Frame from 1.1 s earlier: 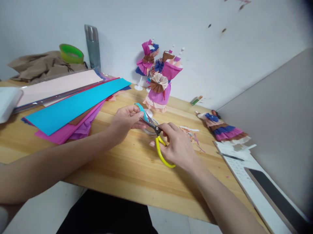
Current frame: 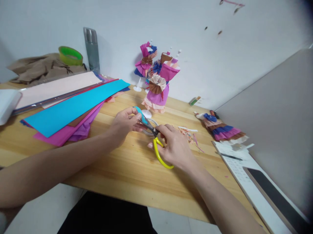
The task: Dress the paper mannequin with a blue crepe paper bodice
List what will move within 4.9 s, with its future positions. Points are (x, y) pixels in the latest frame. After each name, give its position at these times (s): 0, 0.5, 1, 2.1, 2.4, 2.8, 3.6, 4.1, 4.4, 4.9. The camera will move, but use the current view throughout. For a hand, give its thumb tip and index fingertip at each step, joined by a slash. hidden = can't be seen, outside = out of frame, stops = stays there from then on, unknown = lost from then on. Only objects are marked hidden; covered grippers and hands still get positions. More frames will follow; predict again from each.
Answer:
scissors with yellow and red handles: (156, 136) (158, 134) (156, 135) (156, 135) (156, 135) (159, 133) (150, 150) stops
narrow blue crepe paper strip: (142, 114) (141, 114) (141, 114) (140, 115) (139, 115) (139, 115) (133, 106) (134, 107) (132, 107) (135, 111)
left hand: (143, 115)/(140, 117) (143, 114)/(140, 118) (144, 115)/(140, 118) (140, 115)/(139, 117) (139, 115)/(139, 117) (137, 112)/(136, 114) (132, 104)/(130, 107) (133, 106)/(131, 109) (132, 106)/(130, 109) (138, 109)/(133, 114)
right hand: (147, 141)/(152, 132) (149, 140)/(153, 132) (147, 141)/(152, 135) (146, 138)/(155, 140) (146, 138)/(155, 141) (150, 137)/(156, 138) (157, 156)/(149, 142) (135, 157)/(130, 149) (176, 120)/(176, 127) (215, 128)/(214, 133)

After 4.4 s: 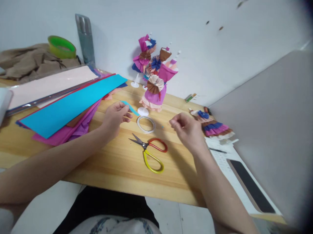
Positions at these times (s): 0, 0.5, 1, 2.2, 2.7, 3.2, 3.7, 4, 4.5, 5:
narrow blue crepe paper strip: (131, 108) (133, 112) (134, 114) stops
black smartphone: (248, 184) (248, 184) (248, 184) (242, 180) (243, 180) (241, 179) (217, 151) (181, 110) (180, 83) (177, 82)
left hand: (130, 106)/(128, 110) (136, 110)/(131, 114) (136, 112)/(132, 116) (139, 116)/(133, 119) (139, 115)/(133, 117) (139, 116)/(133, 119) (138, 116)/(133, 120) (138, 115)/(133, 119) (139, 114)/(132, 120) (139, 113)/(133, 121)
right hand: (172, 121)/(172, 127) (206, 126)/(205, 131) (258, 167)/(261, 171) (228, 168)/(249, 168) (255, 182)/(256, 178) (235, 176)/(251, 171) (220, 151)/(221, 141) (183, 109)/(186, 105) (173, 86)/(189, 83) (172, 85)/(184, 80)

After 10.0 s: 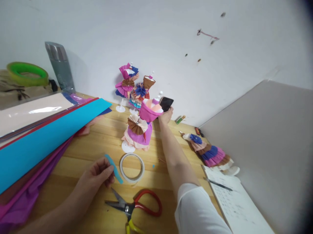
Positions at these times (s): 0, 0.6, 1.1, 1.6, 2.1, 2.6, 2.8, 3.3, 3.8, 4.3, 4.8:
narrow blue crepe paper strip: (115, 168) (115, 168) (115, 168) (115, 168) (115, 168) (115, 168) (115, 168) (115, 167) (113, 170) (119, 179) (125, 198)
left hand: (118, 164)/(111, 175) (118, 165)/(111, 176) (118, 166)/(111, 176) (118, 165)/(111, 175) (119, 165)/(111, 176) (118, 166)/(111, 176) (119, 166)/(111, 176) (119, 165)/(111, 176) (116, 167)/(110, 174) (121, 186)/(116, 186) (124, 203)/(120, 201)

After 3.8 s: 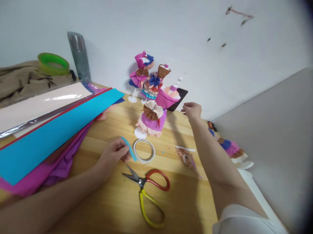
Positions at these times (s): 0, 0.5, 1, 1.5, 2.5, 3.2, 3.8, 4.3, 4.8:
narrow blue crepe paper strip: (130, 148) (136, 155) (141, 170) (150, 162) (155, 158) (155, 158) (158, 163) (152, 161) (148, 163)
left hand: (133, 146)/(127, 152) (139, 160)/(133, 161) (140, 173)/(137, 172) (147, 174)/(141, 173) (140, 157)/(141, 149) (153, 158)/(153, 148) (156, 168)/(149, 162) (146, 161)/(143, 157) (145, 165)/(142, 157)
right hand: (183, 106)/(183, 104) (150, 160)/(147, 161) (143, 169)/(145, 166) (146, 170)/(151, 165) (151, 160)/(154, 157) (158, 158)/(162, 147) (158, 163)/(160, 155) (160, 167)/(161, 158) (157, 169)/(159, 161)

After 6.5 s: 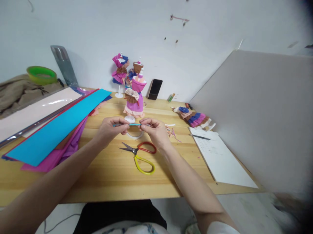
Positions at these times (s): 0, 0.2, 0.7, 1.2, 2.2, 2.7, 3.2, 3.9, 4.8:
narrow blue crepe paper strip: (131, 125) (131, 125) (131, 125) (131, 125) (135, 130) (129, 129) (130, 130) (136, 127) (137, 127)
left hand: (131, 126)/(129, 125) (131, 127)/(129, 126) (130, 127)/(127, 127) (131, 127)/(127, 126) (128, 128)/(130, 131) (126, 120)/(125, 120) (132, 131)/(132, 136) unknown
right hand: (139, 127)/(142, 124) (139, 127)/(143, 125) (140, 124)/(142, 124) (141, 124)/(145, 122) (135, 131)/(135, 132) (137, 129)/(139, 131) (134, 131)/(135, 134) (138, 128)/(137, 131) (140, 128)/(139, 131)

